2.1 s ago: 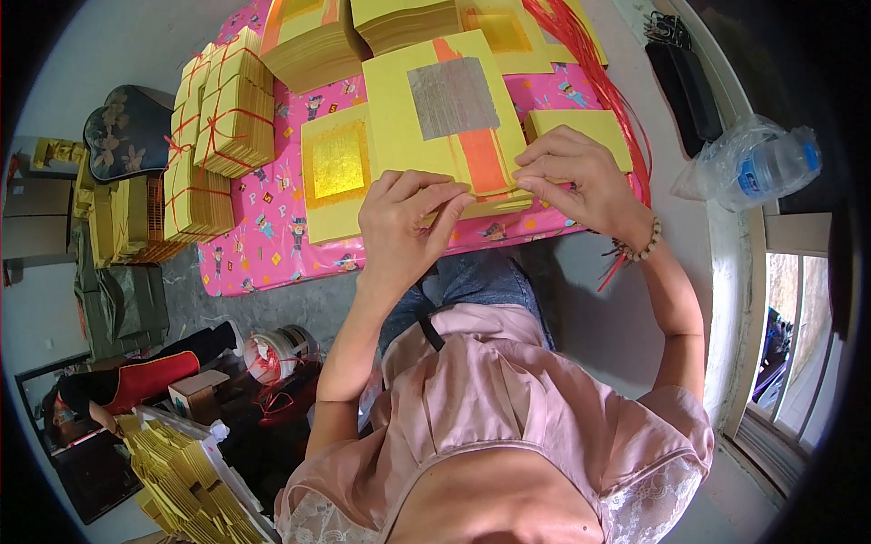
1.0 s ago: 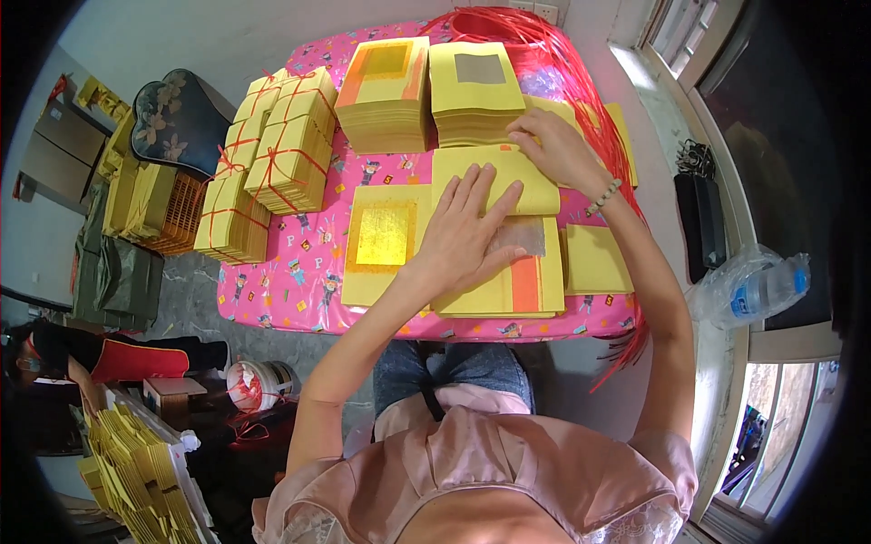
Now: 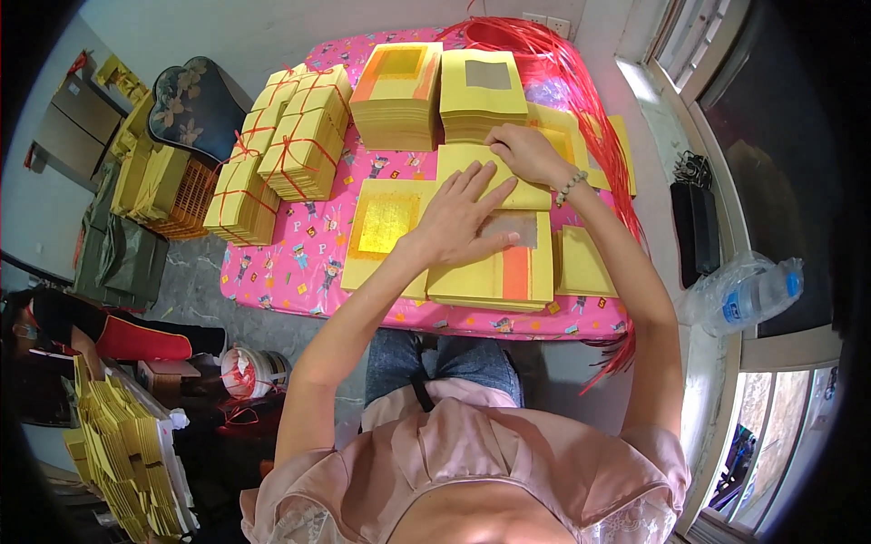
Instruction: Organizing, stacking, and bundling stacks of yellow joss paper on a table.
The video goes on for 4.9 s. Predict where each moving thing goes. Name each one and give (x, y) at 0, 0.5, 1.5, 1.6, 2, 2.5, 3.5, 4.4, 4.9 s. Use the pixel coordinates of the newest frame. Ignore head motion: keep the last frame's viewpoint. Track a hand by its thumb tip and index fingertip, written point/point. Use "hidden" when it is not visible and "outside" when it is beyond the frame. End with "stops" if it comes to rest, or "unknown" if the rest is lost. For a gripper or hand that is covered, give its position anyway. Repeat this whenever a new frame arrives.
yellow joss paper with silver foil: (494, 177) (498, 176) (492, 167) (492, 168) (494, 171) (519, 168) (598, 260) stops
left hand: (513, 239)/(514, 179) (514, 243)/(513, 181) (508, 261)/(506, 187) (509, 260)/(505, 188) (503, 236)/(503, 183) (489, 187)/(512, 160) (571, 341)/(585, 298) (565, 341)/(580, 297) (572, 332)/(586, 289)

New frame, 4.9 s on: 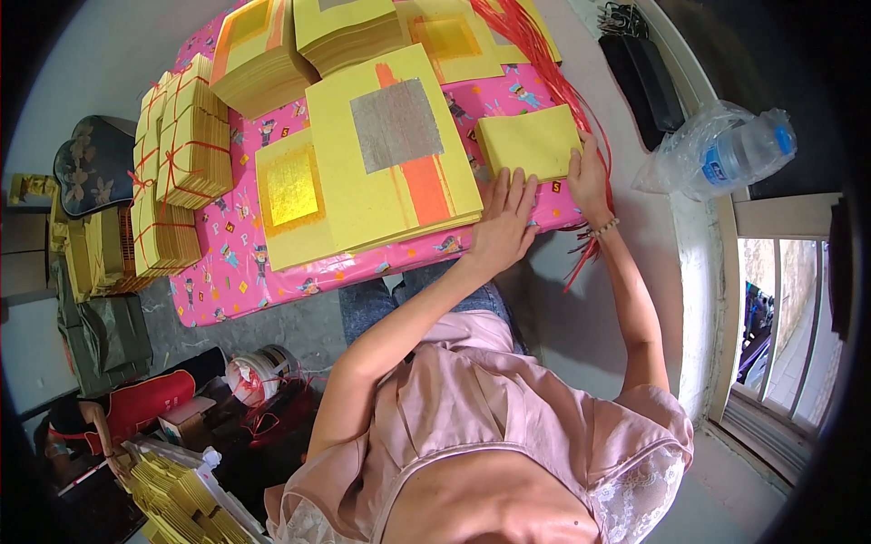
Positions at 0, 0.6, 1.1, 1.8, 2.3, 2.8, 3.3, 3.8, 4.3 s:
yellow joss paper with silver foil: (392, 144) (392, 144) (392, 144) (364, 151) (362, 153) (353, 135) (347, 92) (360, 90) (372, 94)
left hand: (534, 226)/(533, 176) (536, 228)/(532, 179) (547, 254)/(557, 208) (415, 231)/(407, 215) (412, 225)/(407, 217) (409, 212)/(397, 204) (418, 176)/(403, 120) (422, 153)/(394, 90) unknown
right hand: (575, 149)/(579, 132) (546, 170)/(543, 138) (552, 150)/(548, 122) (472, 216)/(472, 196) (470, 204)/(471, 195) (464, 190)/(475, 178) (416, 54)/(432, 55) (401, 42)/(416, 40) (385, 66)/(386, 61)

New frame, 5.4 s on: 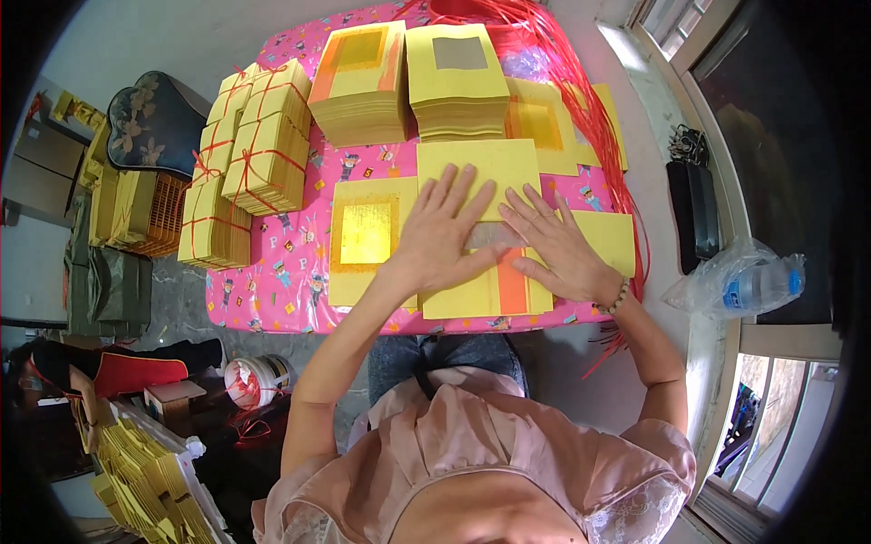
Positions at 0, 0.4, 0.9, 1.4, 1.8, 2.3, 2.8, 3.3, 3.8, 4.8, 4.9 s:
yellow joss paper with silver foil: (479, 180) (484, 184) (491, 181) (621, 258) (623, 253) (601, 256) (603, 258) (597, 252) stops
yellow joss paper with silver foil: (490, 276) (490, 276) (490, 276) (490, 276) (490, 276) (490, 276) (490, 276) (490, 276) (490, 276) (499, 258) (499, 258)
left hand: (495, 250)/(490, 184) (484, 242)/(476, 179) (460, 197)/(471, 156) (565, 239)/(596, 204) (573, 332)/(592, 291) (562, 325)/(579, 283) (574, 318)/(594, 280) (574, 313)/(581, 273) (570, 314)/(586, 273) (482, 307)/(486, 294) (482, 306)/(486, 293)
right hand: (513, 264)/(505, 207) (511, 244)/(503, 205) (505, 205)/(501, 187) (624, 224)/(613, 198) (634, 245)/(631, 225) (610, 249)/(615, 230) (611, 253)/(616, 235) (607, 252)/(623, 224) (597, 258)/(604, 229) (539, 303)/(538, 290) (539, 302)/(538, 291)

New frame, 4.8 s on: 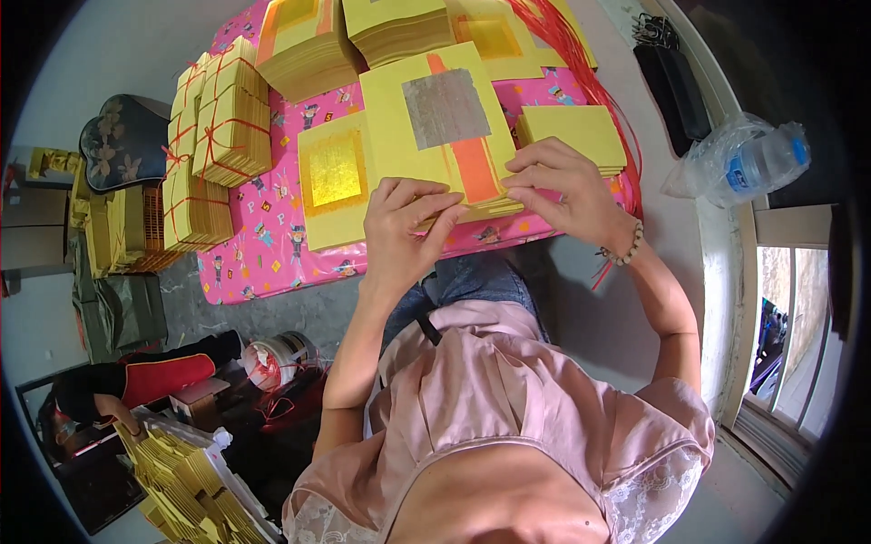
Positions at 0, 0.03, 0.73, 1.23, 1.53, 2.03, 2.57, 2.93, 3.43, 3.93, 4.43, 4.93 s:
yellow joss paper with silver foil: (435, 128) (436, 128) (438, 126) (429, 104) (423, 80) (424, 83) (425, 84) (424, 83) (415, 79) (416, 77) (422, 75) (450, 64)
left hand: (456, 211)/(456, 196) (456, 211)/(456, 196) (458, 208)/(455, 196) (440, 172)/(431, 134) (463, 161)/(458, 109) (469, 146)/(453, 87) (468, 146)/(453, 89) (468, 146)/(455, 96) (458, 155)/(452, 102) (430, 151)/(429, 100) (430, 124)/(422, 88) (432, 106)/(450, 61)
right hand: (517, 197)/(514, 184) (517, 196)/(514, 184) (515, 191)/(515, 183) (502, 118)/(510, 114) (468, 45)/(485, 49) (443, 36)/(449, 36) (427, 56)/(424, 56) (432, 55)/(425, 50) unknown

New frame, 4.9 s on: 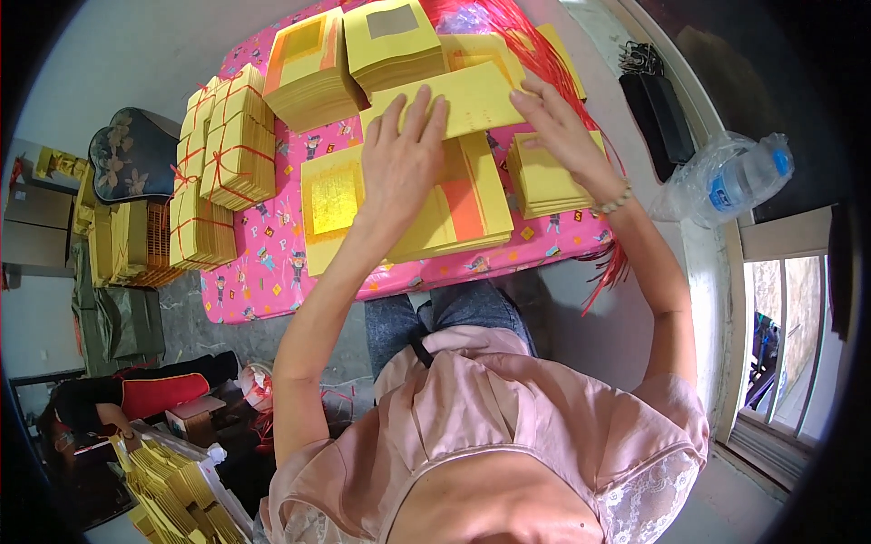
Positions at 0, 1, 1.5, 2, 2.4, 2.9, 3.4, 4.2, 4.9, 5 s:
yellow joss paper with silver foil: (441, 105) (563, 170) (561, 170) (555, 163) stops
yellow joss paper with silver foil: (452, 197) (452, 197) (452, 197) (452, 197) (452, 197) (452, 197) (452, 197) (429, 168) (420, 158) (417, 149)
left hand: (427, 142)/(444, 100) (553, 258)/(561, 215) (555, 255)/(572, 210) (560, 246)/(557, 200) (559, 247)/(558, 202) (557, 253)/(560, 201) (489, 258)/(491, 234) (455, 234)/(455, 227) (456, 227)/(452, 213) (450, 226)/(448, 204)
right hand: (510, 102)/(523, 84) (600, 174)/(599, 157) (599, 179)/(602, 159) (604, 174)/(610, 149) (574, 189)/(569, 161) (580, 181)/(576, 151) (514, 233)/(503, 194) (500, 222)/(501, 213) (501, 215)/(500, 194) (496, 199)/(496, 180)

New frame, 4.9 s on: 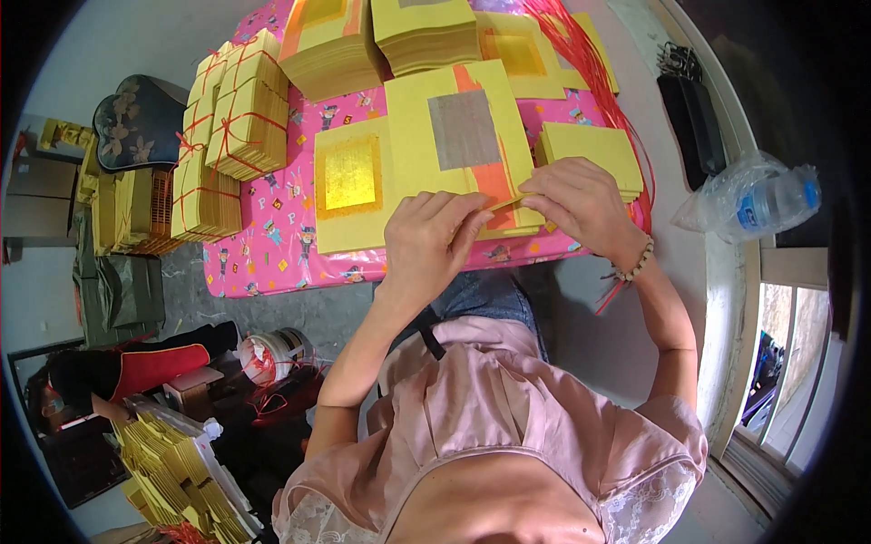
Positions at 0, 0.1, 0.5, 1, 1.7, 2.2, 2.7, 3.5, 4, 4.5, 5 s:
yellow joss paper with silver foil: (457, 139) (459, 131) (457, 102) (458, 104) (459, 105) (453, 103) (453, 104) (443, 91) (511, 80) (601, 131) (584, 159)
left hand: (482, 215)/(479, 199) (476, 214)/(477, 190) (489, 194)/(479, 135) (488, 166)/(470, 105) (491, 165)/(471, 106) (488, 168)/(469, 115) (464, 173)/(446, 117) (444, 131)/(437, 96) (490, 122)/(504, 82) (591, 249)/(602, 201) (577, 251)/(584, 204)
right hand: (530, 206)/(530, 183) (526, 188)/(528, 168) (503, 66)/(503, 60) (464, 57)/(464, 55) (447, 70)/(443, 69) (491, 160)/(478, 114) (496, 180)/(479, 126) (487, 123)/(479, 107) (580, 89)/(568, 84) (642, 150)/(635, 136) (622, 170)/(623, 154)

